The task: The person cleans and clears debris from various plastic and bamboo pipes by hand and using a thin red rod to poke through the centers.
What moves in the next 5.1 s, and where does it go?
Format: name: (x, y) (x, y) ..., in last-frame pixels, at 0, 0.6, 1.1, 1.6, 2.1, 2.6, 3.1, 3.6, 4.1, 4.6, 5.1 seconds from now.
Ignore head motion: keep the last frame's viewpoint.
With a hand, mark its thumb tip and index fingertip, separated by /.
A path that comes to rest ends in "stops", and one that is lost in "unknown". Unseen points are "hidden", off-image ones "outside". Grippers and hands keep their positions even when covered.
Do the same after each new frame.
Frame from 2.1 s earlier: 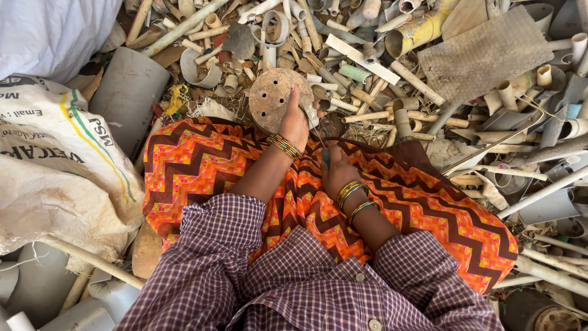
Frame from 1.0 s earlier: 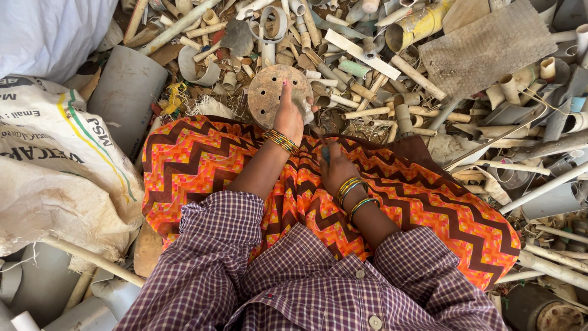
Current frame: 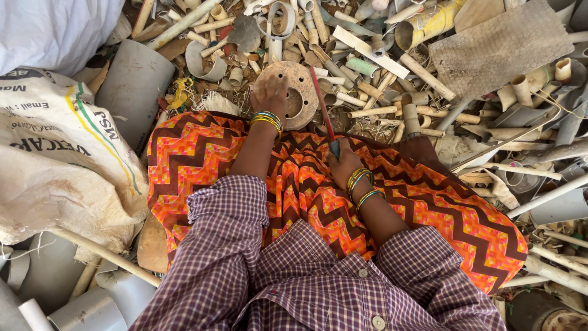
red blade with blue handle: (325, 116) (325, 120) (325, 119) (319, 114) (317, 114) (319, 112) (316, 108) (322, 108) (342, 124) (301, 135) (322, 133)
small grey plastic pipe fitting: (277, 92) (299, 101) (302, 99) (302, 99) (302, 100) (304, 102) (305, 101) (307, 103) (278, 93) (286, 94) (288, 90)
left hand: (274, 114)/(284, 74) (307, 103)/(284, 102) (302, 108)/(296, 90) (300, 109)/(296, 93) (300, 110)/(296, 96) (299, 112)/(297, 96) (297, 110)/(300, 95) (297, 110)/(299, 98) (281, 92)/(270, 83) (285, 98)/(277, 82) (285, 97)/(278, 81)
right hand: (328, 154)/(339, 142) (328, 157)/(338, 145) (325, 158)/(338, 145) (322, 155)/(334, 140) (320, 151)/(333, 138) (318, 151)/(332, 139) (317, 148)/(329, 135) (316, 147)/(330, 138) (342, 153)/(351, 134) (328, 159)/(330, 147) (333, 160)/(335, 143)

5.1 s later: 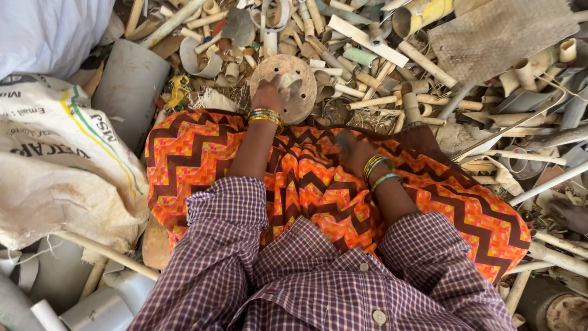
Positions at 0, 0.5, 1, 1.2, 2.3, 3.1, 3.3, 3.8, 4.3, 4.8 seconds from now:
red blade with blue handle: (325, 125) (328, 123) (316, 131) (320, 130) (335, 132) (321, 135) (312, 135) (330, 126) (328, 134) (322, 136)
small grey plastic pipe fitting: (288, 84) (289, 83) (291, 85) (294, 85) (294, 87) (296, 93) stops
right hand: (337, 152)/(338, 134) (337, 158)/(340, 136) (329, 158)/(330, 139) (326, 157)/(330, 137) (337, 164)/(340, 151) (336, 161)/(338, 150) (332, 162)/(336, 147) (338, 160)/(339, 150) (338, 163)/(341, 151) (337, 161)/(341, 144)

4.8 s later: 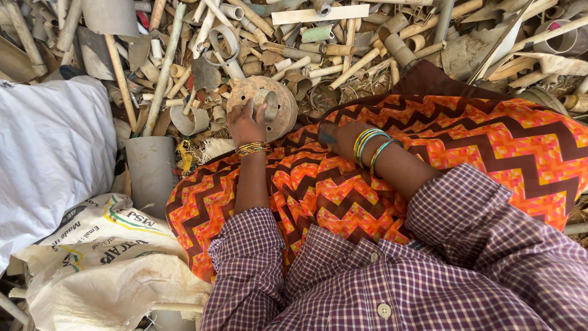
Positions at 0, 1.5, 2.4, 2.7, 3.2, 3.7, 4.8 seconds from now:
red blade with blue handle: (306, 129) (317, 117) (309, 124) (310, 123) (310, 118) (308, 129) (316, 121)

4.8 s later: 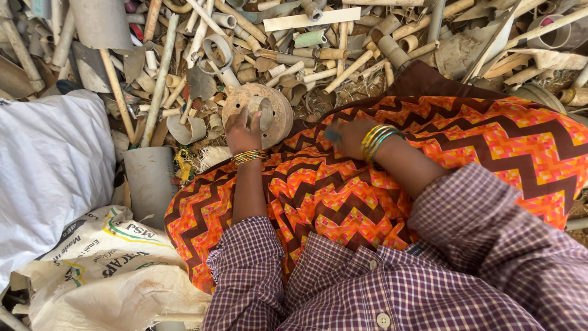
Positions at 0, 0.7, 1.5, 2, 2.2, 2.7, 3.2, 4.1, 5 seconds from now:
red blade with blue handle: (311, 128) (304, 135) (309, 122) (306, 124) (302, 133) (299, 119) (301, 121) (307, 118) (306, 127)
right hand: (336, 148)/(331, 131) (338, 149)/(335, 134) (337, 141)/(330, 119) (328, 148)/(323, 129) (323, 153)/(316, 134) (334, 146)/(323, 124) (333, 141)/(323, 121) (338, 138)/(329, 119) (337, 135)/(328, 116)

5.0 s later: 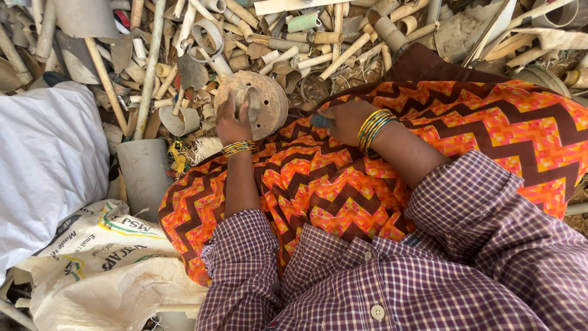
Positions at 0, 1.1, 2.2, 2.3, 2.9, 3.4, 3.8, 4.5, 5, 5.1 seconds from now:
red blade with blue handle: (300, 116) (301, 118) (318, 56) (317, 38) (288, 116) (295, 106) (293, 114) (297, 106) (294, 123) (297, 103)
small grey plastic pipe fitting: (248, 100) (248, 98) (235, 101) (237, 102) (235, 107) (247, 99) stops
left hand: (245, 104)/(230, 90) (245, 104)/(230, 89) (223, 108)/(219, 106) (225, 111)/(226, 111) (228, 107)/(213, 100) (245, 109)/(227, 92) (246, 107)/(227, 88) (247, 108)/(235, 86) stops
right hand: (331, 123)/(322, 104) (333, 124)/(321, 103) (347, 92)/(344, 67) (348, 84)/(348, 60) (329, 131)/(316, 111) (326, 132)/(314, 111) (326, 134)/(315, 109) (328, 126)/(315, 109) (328, 124)/(320, 111) (328, 124)/(320, 110)

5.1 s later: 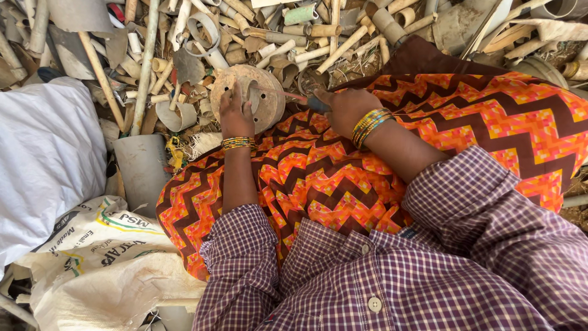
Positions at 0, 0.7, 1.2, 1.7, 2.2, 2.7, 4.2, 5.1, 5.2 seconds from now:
red blade with blue handle: (298, 98) (303, 108) (303, 106) (300, 110) (299, 100) (298, 102) (300, 105) (303, 107) (300, 115)

